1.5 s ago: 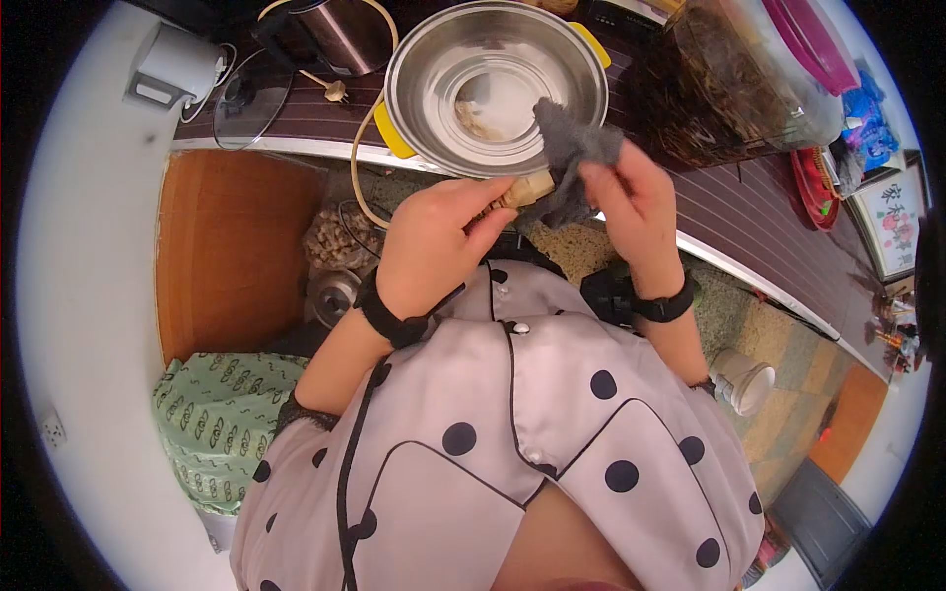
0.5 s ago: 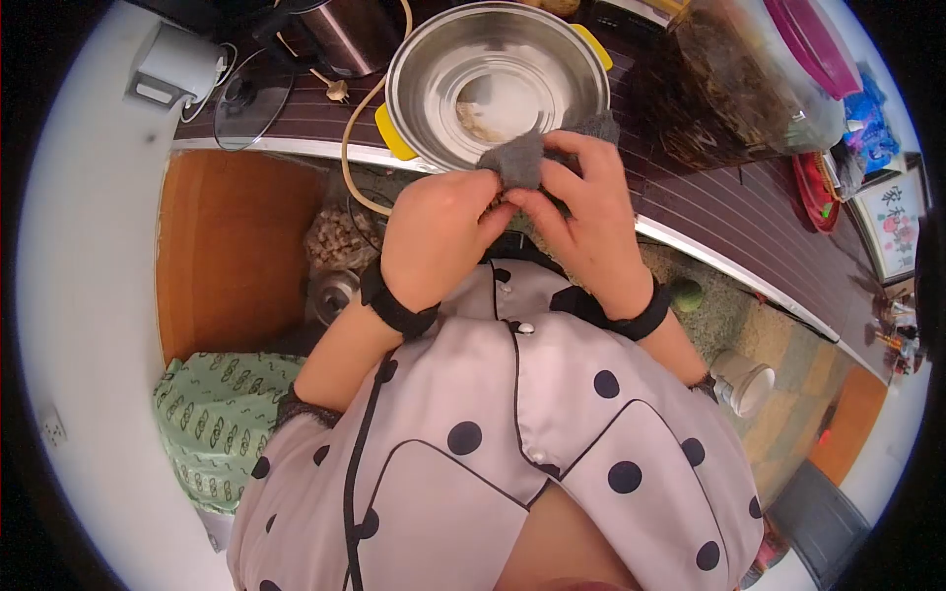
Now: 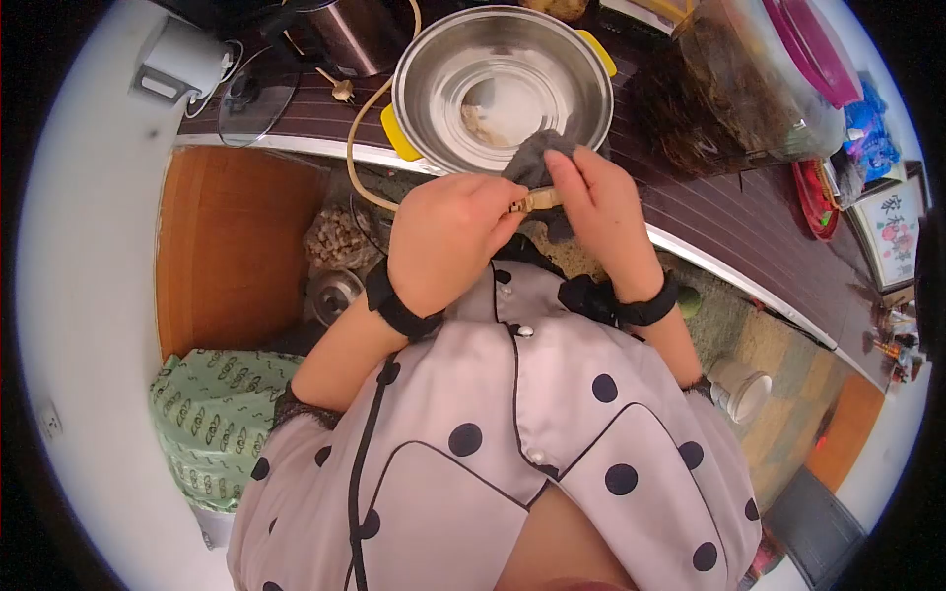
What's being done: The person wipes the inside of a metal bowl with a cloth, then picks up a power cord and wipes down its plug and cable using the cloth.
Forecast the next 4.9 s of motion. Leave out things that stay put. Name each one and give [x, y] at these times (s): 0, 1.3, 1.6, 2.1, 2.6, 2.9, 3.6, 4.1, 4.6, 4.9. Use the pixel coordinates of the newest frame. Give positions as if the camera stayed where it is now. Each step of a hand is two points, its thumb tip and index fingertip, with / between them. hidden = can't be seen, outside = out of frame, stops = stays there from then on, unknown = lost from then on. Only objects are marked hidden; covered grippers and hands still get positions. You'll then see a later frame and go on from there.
beige power cord: [538, 199] [535, 173] [520, 147] [492, 165] [491, 159] [525, 137] [478, 131] [478, 156] [509, 166] [483, 173]
dark gray cloth: [541, 165] [587, 156] [597, 150] [524, 154] [526, 148] [504, 167] [594, 137] [503, 127] [573, 158] [500, 138]
left hand: [516, 215]/[515, 195] [507, 204]/[501, 173] [492, 183]/[497, 146] [495, 182]/[498, 150] [487, 175]/[491, 142] [484, 172]/[491, 136] [460, 148]/[460, 138] [487, 169]/[464, 157] [498, 193]/[477, 166] [487, 191]/[475, 174]
right hand: [551, 162]/[566, 183] [619, 133]/[606, 119] [614, 161]/[617, 133] [533, 203]/[533, 183] [536, 197]/[540, 182] [524, 210]/[507, 181] [594, 145]/[584, 123] [518, 161]/[521, 144] [580, 133]/[578, 136] [512, 175]/[514, 149]

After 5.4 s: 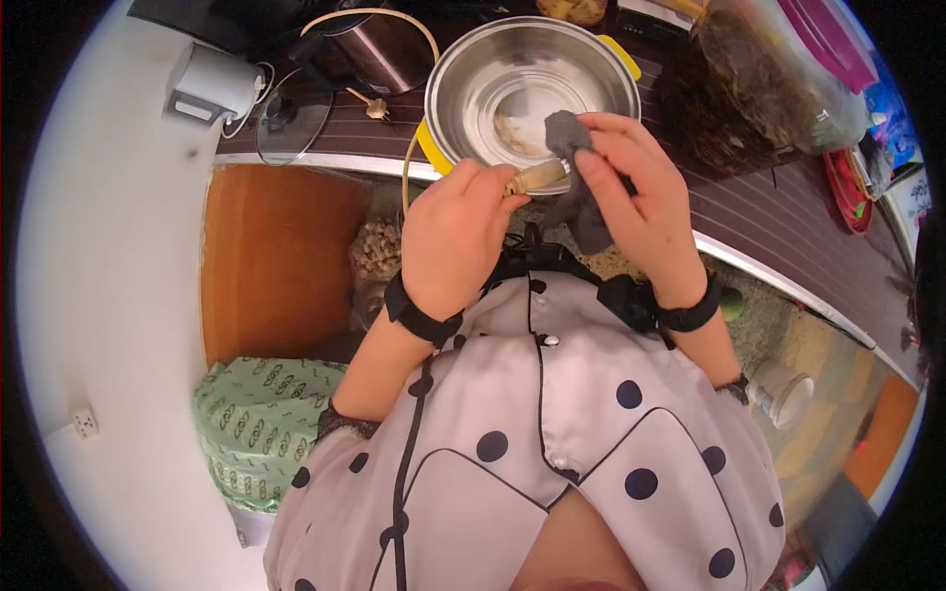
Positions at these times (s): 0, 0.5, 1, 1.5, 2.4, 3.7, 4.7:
beige power cord: [538, 176] [527, 189] [516, 185] [526, 183] [529, 150] [497, 180] [526, 204]
dark gray cloth: [575, 174] [532, 161] [528, 156] [552, 174] [586, 164] [503, 162] [536, 175]
left hand: [519, 200]/[509, 176] [519, 204]/[512, 188] [515, 196]/[506, 180] [523, 194]/[518, 173] [509, 177]/[504, 154] [507, 191]/[498, 199] [525, 217]/[523, 199]
right hand: [582, 162]/[581, 140] [552, 183]/[549, 174] [554, 186]/[549, 163] [545, 183]/[555, 166] [589, 132]/[592, 107] [517, 178]/[514, 154] [531, 167]/[539, 159]

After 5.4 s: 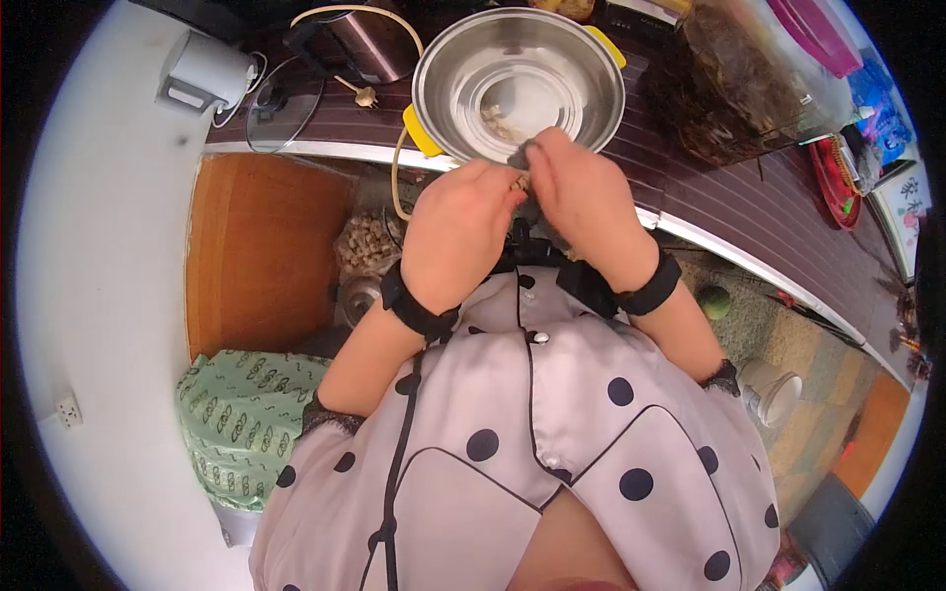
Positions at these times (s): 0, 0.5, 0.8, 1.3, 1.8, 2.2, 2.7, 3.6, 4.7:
beige power cord: [520, 183] [463, 127] [439, 130] [459, 136] [464, 136] [473, 145] [473, 150] [396, 158] [449, 177]
dark gray cloth: [523, 157] [559, 157] [534, 156] [488, 153] [497, 146] [502, 150] [507, 161] [523, 184] [497, 157]
left hand: [516, 197]/[511, 181] [445, 149]/[449, 130] [410, 141]/[438, 145] [457, 153]/[465, 150] [464, 153]/[472, 150] [480, 166]/[480, 156] [463, 167]/[472, 154] [390, 177]/[410, 149] [471, 193]/[460, 166]
right hand: [526, 161]/[536, 156] [579, 122]/[568, 104] [545, 130]/[536, 93] [491, 158]/[465, 102] [499, 145]/[477, 116] [497, 155]/[482, 126] [501, 160]/[478, 128] [496, 167]/[488, 154] [466, 168]/[471, 154]

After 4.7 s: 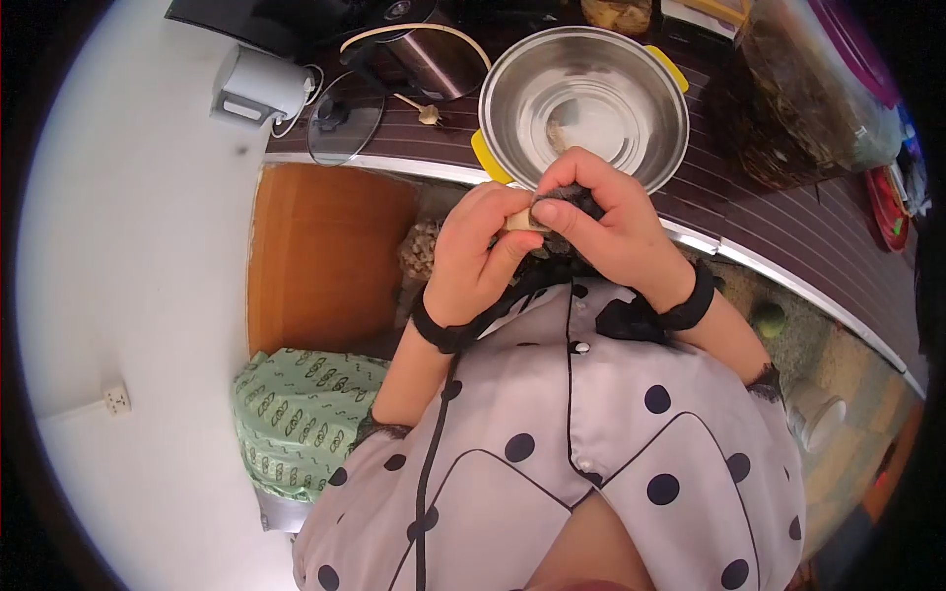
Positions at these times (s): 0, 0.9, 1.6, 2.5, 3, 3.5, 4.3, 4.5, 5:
beige power cord: [522, 220] [553, 227] [542, 225] [524, 217] [550, 221] [561, 237] [549, 230] [546, 228] [490, 211]
dark gray cloth: [569, 205] [587, 185] [591, 204] [595, 178] [587, 193] [606, 209] [598, 222] [612, 223] [564, 220]
left hand: [544, 238]/[532, 209] [569, 248]/[555, 215] [564, 243]/[553, 205] [520, 231]/[543, 208] [553, 224]/[552, 205] [569, 247]/[559, 240] [581, 267]/[564, 241] [551, 241]/[552, 223] [429, 179]/[504, 151]
right hand: [540, 216]/[544, 200] [556, 185]/[557, 179] [553, 208]/[562, 197] [563, 178]/[554, 173] [550, 196]/[550, 195] [573, 236]/[565, 231] [560, 244]/[555, 236] [574, 176]/[568, 171] [536, 250]/[521, 186]

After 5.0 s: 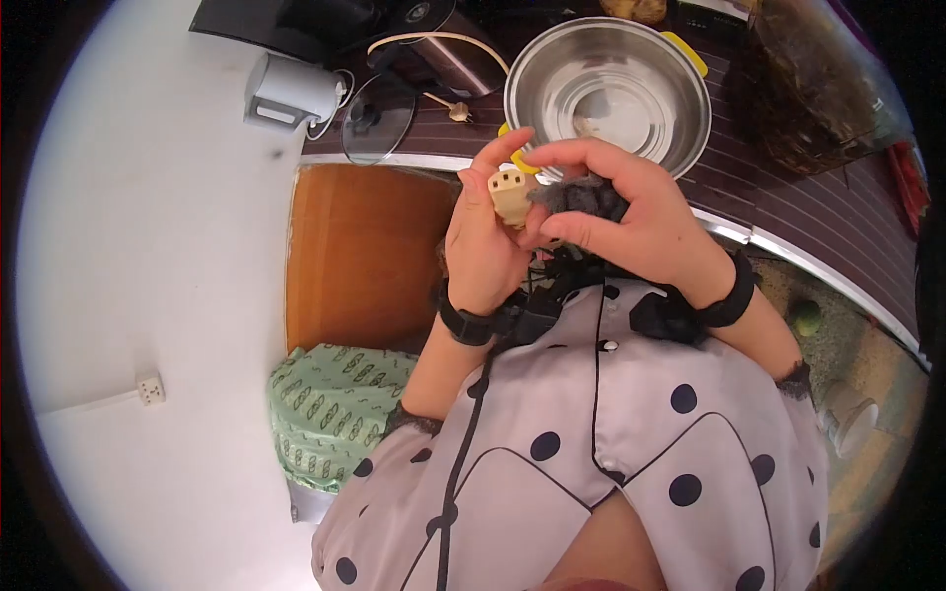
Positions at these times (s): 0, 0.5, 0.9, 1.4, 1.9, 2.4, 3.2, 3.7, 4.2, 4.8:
beige power cord: [511, 194] [538, 186] [578, 166] [595, 161] [632, 189] [623, 165] [575, 105] [458, 69] [438, 79] [397, 99]
dark gray cloth: [582, 199] [568, 203] [602, 192] [627, 172] [649, 212] [638, 213] [649, 167] [605, 165] [644, 180] [652, 181]
left hand: [452, 164]/[523, 137] [494, 159]/[544, 133] [572, 209]/[579, 191] [568, 203]/[569, 157] [614, 236]/[634, 225] [592, 202]/[597, 168] [618, 186]/[572, 159] [570, 142]/[515, 127] [543, 138]/[490, 130] [500, 140]/[459, 139]
right hand: [555, 228]/[540, 168] [541, 228]/[529, 173] [592, 135]/[593, 134] [590, 155]/[593, 139] [652, 155]/[613, 145] [651, 192]/[634, 120] [666, 172]/[660, 92] [656, 219]/[655, 178] [724, 235]/[733, 192] [796, 230]/[790, 204]

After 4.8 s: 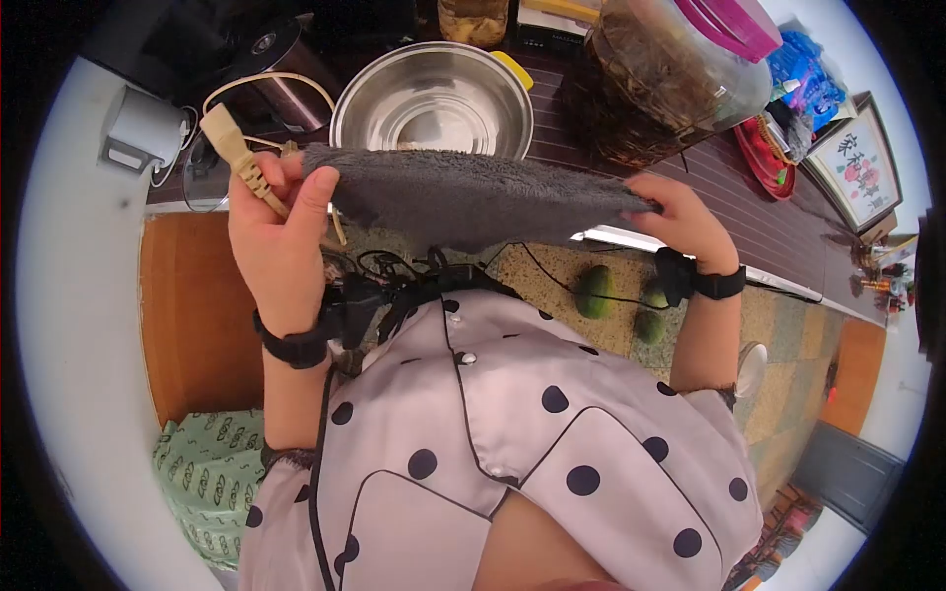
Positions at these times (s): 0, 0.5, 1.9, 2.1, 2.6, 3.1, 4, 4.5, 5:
beige power cord: [229, 139] [318, 145] [454, 206] [454, 213] [460, 215] [459, 213] [458, 213] [469, 205] [461, 211]
dark gray cloth: [473, 195] [687, 176] [510, 169] [496, 157] [492, 177] [490, 182] [477, 165] [496, 175] [490, 179]
left hand: [323, 174]/[284, 177] [356, 198]/[352, 182] [468, 222]/[457, 219] [463, 225]/[450, 219] [460, 236]/[451, 231] [460, 233]/[451, 233] [464, 229]/[457, 219] [452, 232]/[453, 218] [454, 236]/[446, 229]
right hand: [630, 217]/[622, 194] [750, 129]/[724, 114] [482, 203]/[488, 168] [472, 195]/[489, 153] [475, 217]/[493, 182] [482, 225]/[481, 187] [453, 193]/[467, 159] [495, 199]/[481, 180] [494, 208]/[482, 188]

